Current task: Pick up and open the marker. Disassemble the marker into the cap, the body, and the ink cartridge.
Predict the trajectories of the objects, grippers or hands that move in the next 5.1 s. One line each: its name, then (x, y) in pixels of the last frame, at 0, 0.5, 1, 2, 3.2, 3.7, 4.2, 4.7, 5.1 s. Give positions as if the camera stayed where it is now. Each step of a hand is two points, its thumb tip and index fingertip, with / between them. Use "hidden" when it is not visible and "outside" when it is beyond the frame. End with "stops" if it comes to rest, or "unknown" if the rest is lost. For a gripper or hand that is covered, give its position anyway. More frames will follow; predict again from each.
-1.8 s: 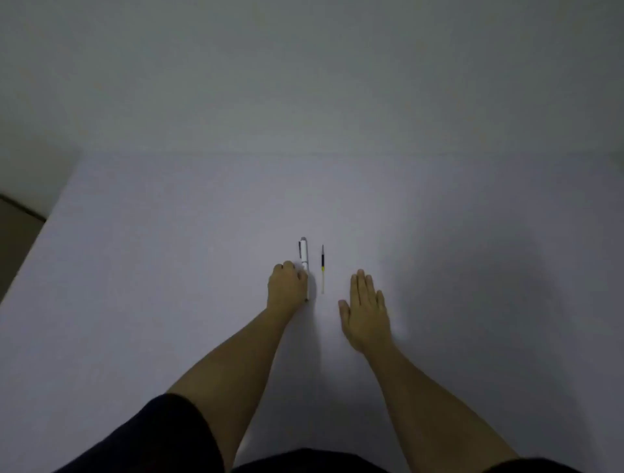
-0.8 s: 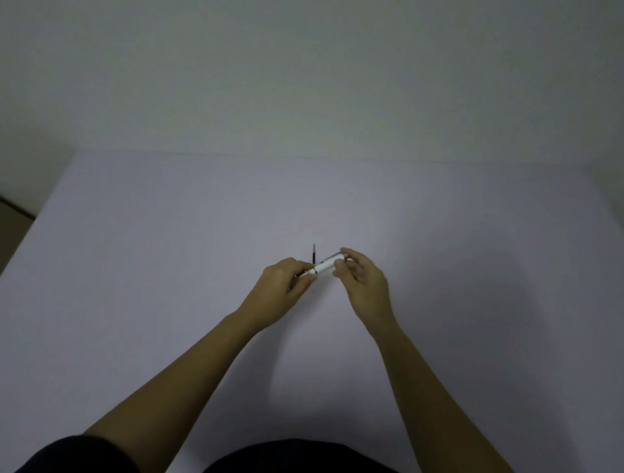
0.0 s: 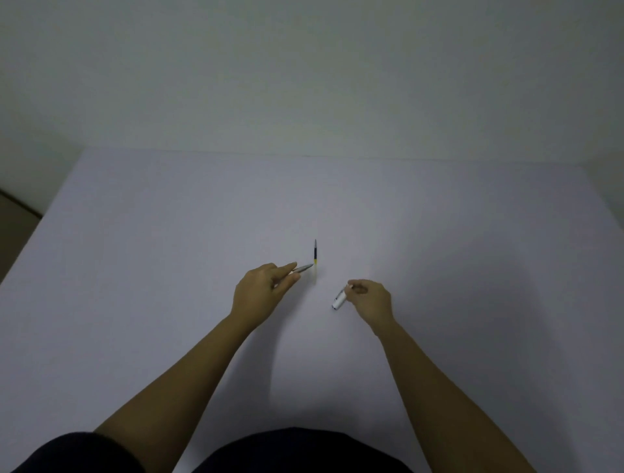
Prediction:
white pen barrel: (283, 279) (286, 273) (300, 266) (300, 259) (304, 257) (302, 256) (302, 254) (293, 259) (291, 257)
silver pen tip section: (303, 268) (306, 262) (321, 267) (332, 258) (330, 257) (331, 252) (329, 248) (362, 214) (357, 301)
left hand: (296, 270)/(294, 260) (296, 265)/(293, 255) (305, 266)/(307, 261) (307, 262)/(306, 258) (311, 258)/(311, 259) (310, 256)/(311, 261) (307, 254)/(313, 260) (294, 256)/(306, 261) (292, 252)/(303, 259)
right hand: (347, 288)/(349, 284) (351, 280)/(355, 278) (320, 260)/(320, 273) (320, 261)/(324, 257) (326, 246)/(331, 251) (330, 251)/(332, 250) (329, 241)/(333, 234) (365, 217)/(361, 208) (352, 295)/(366, 293)

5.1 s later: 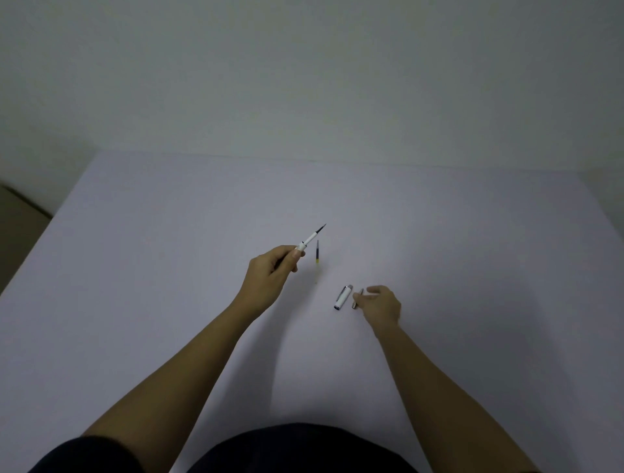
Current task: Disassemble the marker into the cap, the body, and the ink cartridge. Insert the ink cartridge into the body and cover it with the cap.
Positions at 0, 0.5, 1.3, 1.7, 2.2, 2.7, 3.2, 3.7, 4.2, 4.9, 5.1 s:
white pen barrel: (294, 253) (295, 253) (289, 246) (289, 238) (288, 235) (276, 235) (295, 242) (300, 241) (296, 237) (296, 242) (292, 241)
white ink cartridge: (313, 236) (312, 236) (328, 259) (327, 257) (330, 263) stops
clear ink cartridge with black and yellow bands: (317, 261) (317, 261) (317, 261) (317, 261) (317, 261) (317, 227) (336, 211) (317, 230) (315, 223) (315, 227) (309, 227)
left hand: (296, 248)/(307, 254) (295, 249)/(304, 255) (289, 240)/(293, 247) (289, 235)/(293, 241) (287, 231)/(292, 238) (280, 230)/(285, 236) (298, 241)/(306, 243) (305, 239)/(307, 242) (301, 234)/(305, 236) (302, 238)/(307, 241) (296, 238)/(301, 240)
right hand: (353, 294)/(367, 293) (358, 267)/(356, 270) (331, 244)/(338, 245) (329, 246)/(336, 247) (315, 246)/(323, 242) (325, 217)/(326, 216) (349, 200)/(353, 195) (328, 218)/(326, 214) (359, 286)/(363, 285) (348, 299)/(355, 300) (354, 303)/(354, 307)

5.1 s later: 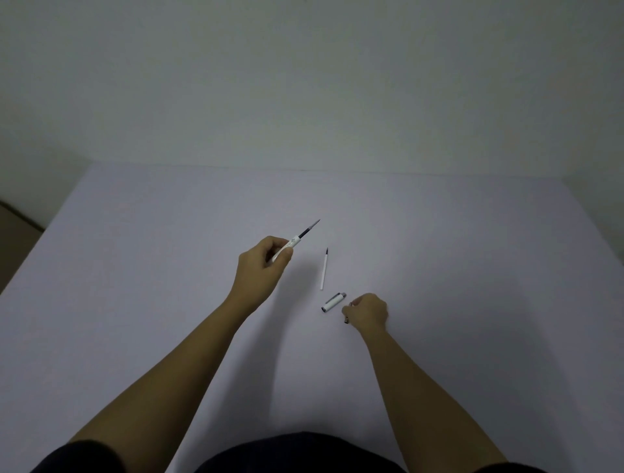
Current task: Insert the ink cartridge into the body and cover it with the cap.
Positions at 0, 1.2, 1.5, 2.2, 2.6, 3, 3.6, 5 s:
white pen barrel: (284, 250) (299, 261) (303, 264) (300, 259) (301, 264) (300, 260) (302, 260) (291, 262)
silver pen tip section: (348, 317) (332, 252) (333, 259) (333, 253) (333, 258) (332, 254) (333, 253) (323, 251)
left hand: (289, 247)/(293, 249) (306, 261)/(312, 259) (304, 265)/(312, 258) (303, 259)/(312, 251) (303, 264)/(311, 255) (303, 261)/(311, 252) (306, 260)/(315, 251) (293, 262)/(299, 254)
right hand: (347, 310)/(347, 314) (337, 247)/(336, 246) (336, 247)/(335, 260) (335, 235)/(333, 245) (333, 244)/(334, 258) (334, 242)/(336, 253) (335, 245)/(333, 253) (349, 256)/(351, 267)

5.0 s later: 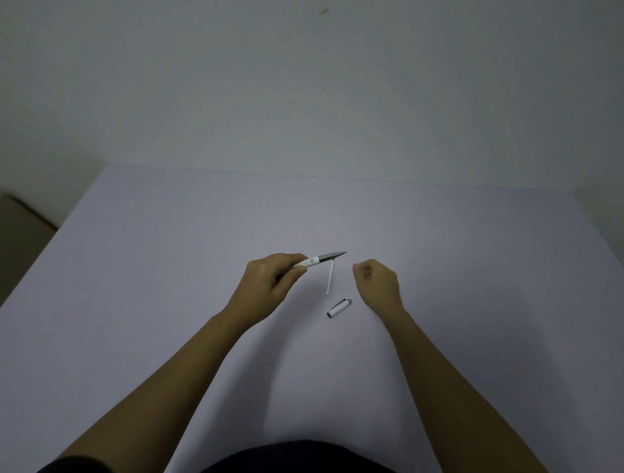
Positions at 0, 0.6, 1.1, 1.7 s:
white pen cap with clip: (339, 308) (348, 278) (351, 253) (329, 254)
right hand: (356, 262)/(357, 273) (351, 271)/(355, 270) (358, 246)/(362, 246) (335, 244)/(333, 245)

